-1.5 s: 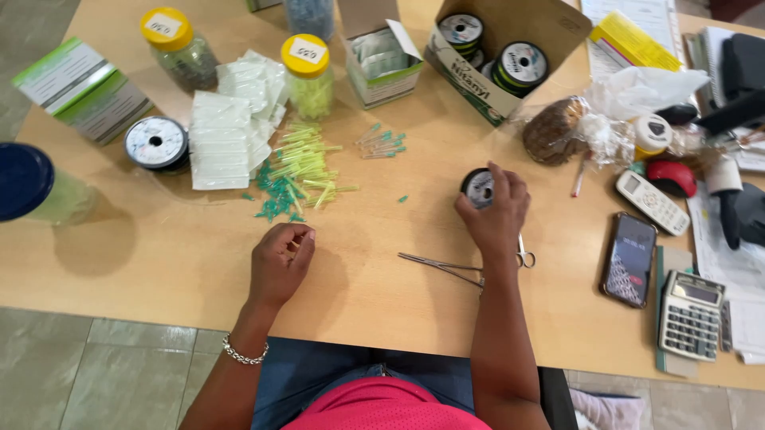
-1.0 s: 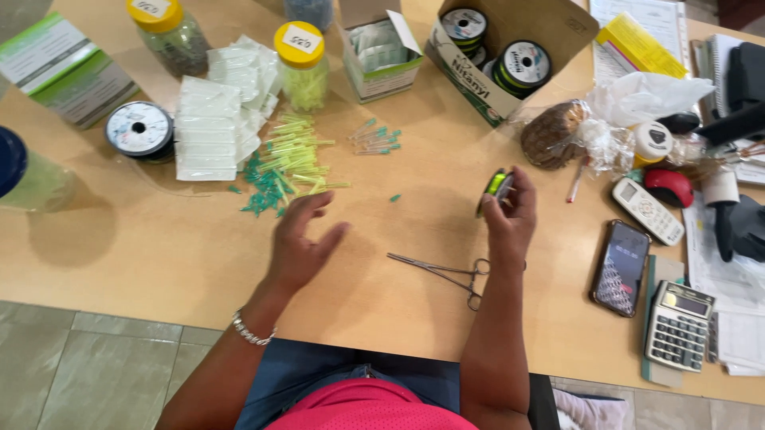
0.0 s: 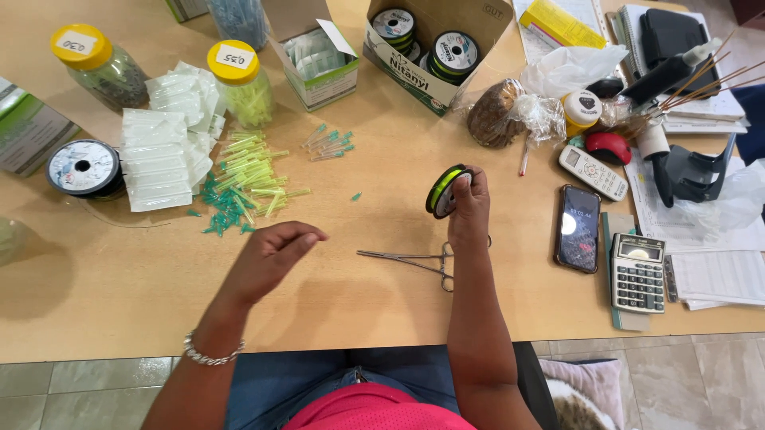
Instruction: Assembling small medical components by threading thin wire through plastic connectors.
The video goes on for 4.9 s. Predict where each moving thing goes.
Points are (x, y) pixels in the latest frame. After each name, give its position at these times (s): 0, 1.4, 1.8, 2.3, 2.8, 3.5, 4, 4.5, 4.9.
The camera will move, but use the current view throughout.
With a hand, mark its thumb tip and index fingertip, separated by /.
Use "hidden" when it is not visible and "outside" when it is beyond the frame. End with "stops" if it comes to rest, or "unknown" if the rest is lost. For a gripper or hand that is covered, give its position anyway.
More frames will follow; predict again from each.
black spool of nylon thread: (449, 191) (454, 258) (456, 280) (462, 272) (454, 250) (449, 209) (451, 192) stops
small steel scissors: (458, 215) (458, 215) (458, 215) (458, 215) (458, 215) (458, 215) (458, 215) (495, 214) (466, 210)
left hand: (316, 235)/(326, 234) (21, 158)/(22, 151) outside unknown
right hand: (464, 177)/(464, 173) (445, 240)/(438, 228) (447, 254)/(435, 251) (455, 248)/(448, 247) (441, 229)/(438, 224) (433, 191)/(431, 186) (456, 180)/(460, 168) (490, 248)/(496, 241) (456, 219)/(448, 233)

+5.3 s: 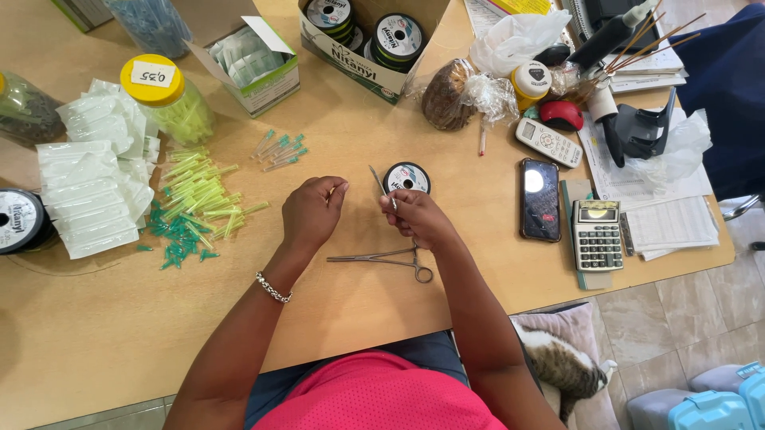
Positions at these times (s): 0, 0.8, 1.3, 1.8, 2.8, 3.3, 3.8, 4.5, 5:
black spool of nylon thread: (406, 182) (405, 183) (463, 173) stops
small steel scissors: (387, 195) (469, 205) stops
needle with teal hub: hidden hidden hidden hidden hidden hidden (300, 171) (345, 157) (319, 180)
small teal plastic hub: (314, 203) (314, 203) (313, 200) (288, 219) (231, 261) stops
thin nylon thread strand: hidden hidden hidden hidden (313, 195) (318, 180) (323, 166) hidden hidden
left hand: (343, 187)/(346, 186) (210, 239)/(214, 233) (171, 305)/(175, 296) (189, 334)/(195, 325) (317, 192)/(322, 197) (281, 169)/(282, 163) (298, 173)/(290, 173) (289, 176)/(289, 174) (299, 184)/(295, 176)
right hand: (382, 199)/(384, 209) (395, 208)/(390, 186) (324, 209)/(313, 200) (208, 250)/(199, 248) (318, 197)/(316, 189) (389, 150)/(389, 149) (327, 168)/(328, 162) (348, 156)/(345, 156) (328, 175)/(325, 172)

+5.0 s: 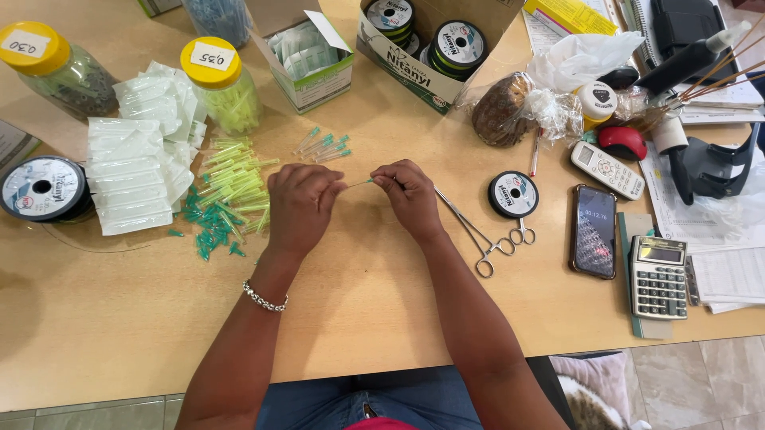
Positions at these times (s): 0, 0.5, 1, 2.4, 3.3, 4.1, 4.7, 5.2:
needle with teal hub: (365, 182) (358, 184) (304, 172) (319, 185) stops
thin nylon thread strand: hidden hidden (366, 190) (353, 211) (353, 211) hidden hidden hidden
left hand: (343, 183)/(340, 175) (353, 190)/(354, 182) (312, 178)/(308, 171) (328, 189)/(321, 172) (327, 189)/(321, 173) (328, 189)/(321, 175) (327, 188)/(315, 166) (326, 186)/(307, 161)
right hand: (374, 177)/(372, 174) (365, 186)/(366, 181) (369, 194)/(373, 192) (364, 211)/(363, 212) (362, 211)/(362, 212) (351, 211)/(357, 197) (349, 209)/(355, 197) (354, 209)/(363, 194)

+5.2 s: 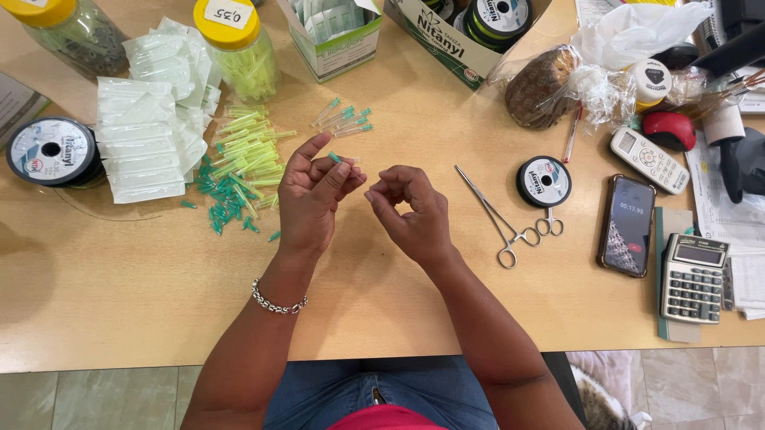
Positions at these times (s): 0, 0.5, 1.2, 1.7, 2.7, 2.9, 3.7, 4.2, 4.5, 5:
needle with teal hub: (337, 159) (387, 197) stops
thin nylon thread strand: hidden (396, 180) (381, 223) (382, 230) (384, 244) (386, 248) (411, 161) (395, 177) (386, 187) (384, 185)
left hand: (345, 165)/(326, 136) (390, 209)/(375, 161) (382, 201)/(380, 185) stops
right hand: (375, 192)/(386, 175) (415, 163)/(410, 166) (391, 175)/(389, 171) (468, 131)/(485, 127) (398, 172)/(398, 168) (388, 178)/(388, 168) (422, 153)/(425, 153) (398, 170)/(395, 157) (386, 185)/(388, 183) (387, 181)/(387, 169)

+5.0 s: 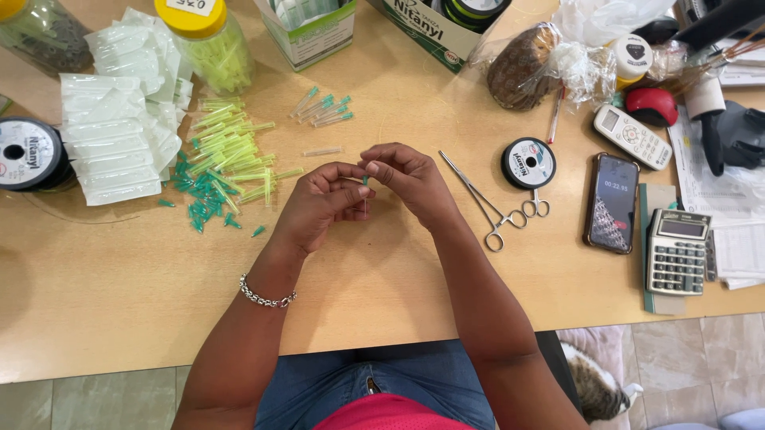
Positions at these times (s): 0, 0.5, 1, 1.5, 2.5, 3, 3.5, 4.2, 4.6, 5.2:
long steel forceps: (480, 201) (479, 212) (482, 208) (481, 212) (375, 241) (375, 240) (380, 240) (386, 237) stops
needle with teal hub: (366, 185) (301, 146) (336, 153) (342, 154) (368, 174) (372, 175) (375, 176) stops
left hand: (367, 189)/(365, 175) (296, 147)/(295, 143) (322, 158)/(315, 153) (330, 161)/(322, 155) (354, 178)/(346, 177) (360, 181)/(353, 176) (364, 182)/(367, 182) (366, 183)/(367, 183) stops
right hand: (368, 167)/(368, 156) (478, 232)/(479, 205) (495, 248)/(508, 215) (498, 252)/(510, 230) (371, 301)/(379, 287) (368, 291)/(381, 288) (371, 289)/(390, 283) (375, 294)/(395, 285) (377, 294)/(395, 287) (376, 290)/(392, 291)

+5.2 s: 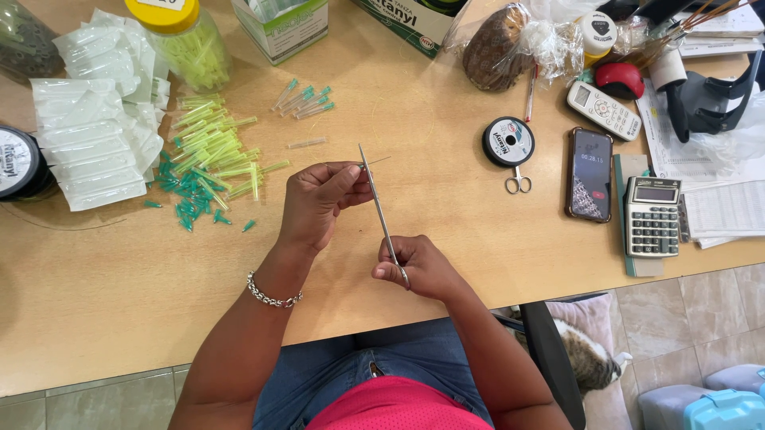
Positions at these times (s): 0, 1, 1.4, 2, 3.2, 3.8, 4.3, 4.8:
long steel forceps: (381, 216) (382, 225) (403, 221) (462, 214) stops
needle with teal hub: (366, 165) (363, 176) (335, 139) (361, 171) hidden hidden hidden hidden
left hand: (357, 170)/(359, 170) (360, 178)/(364, 175) (324, 149)/(331, 144) (349, 168)/(360, 170) outside (219, 197)/(195, 181) (349, 194)/(350, 203) (350, 181)/(342, 183)
right hand: (372, 271)/(388, 272) (374, 289)/(388, 288) (424, 283)/(433, 244) (407, 188)/(412, 176) (555, 109)/(554, 109) (368, 168)/(373, 166) (362, 194)/(371, 190) (367, 177)/(365, 164)

